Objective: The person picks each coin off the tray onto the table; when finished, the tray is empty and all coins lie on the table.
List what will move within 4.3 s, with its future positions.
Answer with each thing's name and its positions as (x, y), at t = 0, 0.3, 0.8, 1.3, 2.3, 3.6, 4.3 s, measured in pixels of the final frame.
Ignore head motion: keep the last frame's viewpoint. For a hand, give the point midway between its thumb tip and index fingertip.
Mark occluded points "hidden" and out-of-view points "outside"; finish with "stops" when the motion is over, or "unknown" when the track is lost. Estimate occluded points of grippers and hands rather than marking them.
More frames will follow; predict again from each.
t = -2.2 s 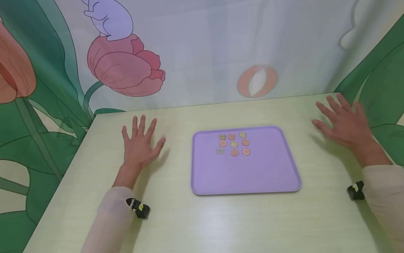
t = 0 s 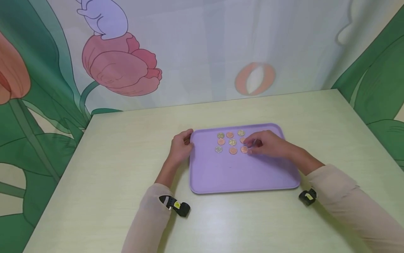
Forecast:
copper coin: (244, 150) (244, 150) (243, 150) (244, 150) (246, 149) (259, 134) (279, 126)
right hand: (243, 147) (242, 148) (241, 148) (241, 149) (241, 150) (255, 135) (272, 127)

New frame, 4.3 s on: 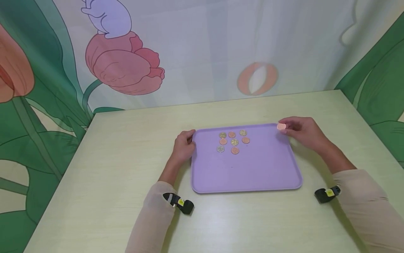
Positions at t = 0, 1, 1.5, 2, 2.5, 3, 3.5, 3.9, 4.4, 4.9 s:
copper coin: (282, 126) (300, 130) stops
right hand: (274, 128) (291, 128) (292, 130) (292, 129) (292, 129) (295, 127) (285, 127) (265, 129) (248, 134) (244, 139)

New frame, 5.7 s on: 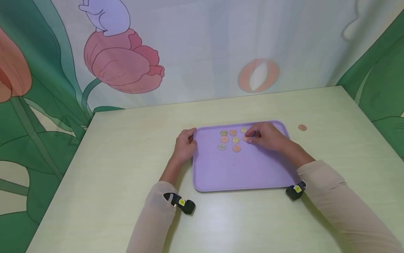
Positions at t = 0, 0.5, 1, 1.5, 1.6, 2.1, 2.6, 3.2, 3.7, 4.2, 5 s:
copper coin: (247, 138) (248, 139) (248, 140) (250, 140) (250, 140) (250, 139) (251, 136) (255, 131) (266, 126) (282, 123) (311, 123)
right hand: (243, 138) (244, 139) (243, 139) (244, 140) (244, 140) (245, 139) (247, 136) (250, 130) (262, 126) (275, 123) (301, 122)

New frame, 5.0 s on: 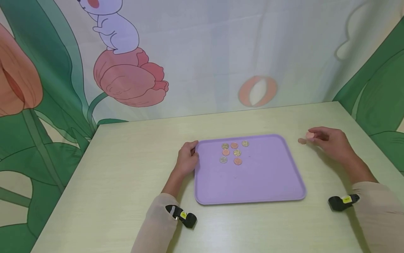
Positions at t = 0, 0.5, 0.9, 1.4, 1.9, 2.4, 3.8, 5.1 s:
right hand: (300, 134) (306, 138) (306, 139) (305, 137) (306, 137) (307, 133) (276, 132) (242, 153)

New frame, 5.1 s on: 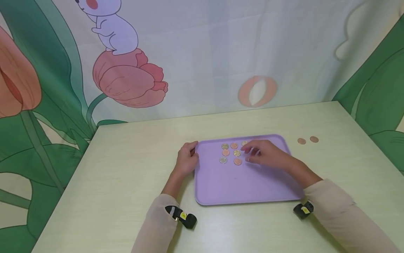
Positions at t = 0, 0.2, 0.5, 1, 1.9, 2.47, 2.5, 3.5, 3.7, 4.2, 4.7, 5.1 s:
gold coin: (245, 143) (245, 143) (245, 143) (245, 143) (245, 144) (247, 146) (247, 146) (248, 148) (249, 147) (267, 138) (297, 131) (322, 132)
right hand: (242, 153) (239, 156) (236, 158) (235, 160) (242, 143) (244, 144) (244, 144) (244, 148) (245, 147) (261, 138) (290, 131) (312, 131)

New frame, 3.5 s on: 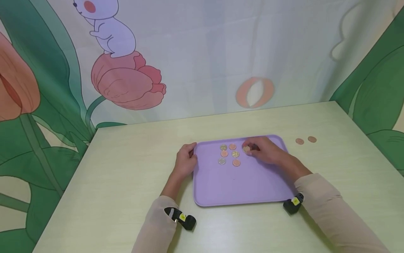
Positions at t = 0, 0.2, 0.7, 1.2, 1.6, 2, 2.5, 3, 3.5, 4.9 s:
gold coin: (246, 149) (248, 148) (265, 138) (295, 131) (320, 132) (326, 136) stops
right hand: (242, 149) (244, 148) (260, 138) (288, 131) (310, 131) (316, 135) (315, 135) (316, 136) (317, 134) (244, 153)

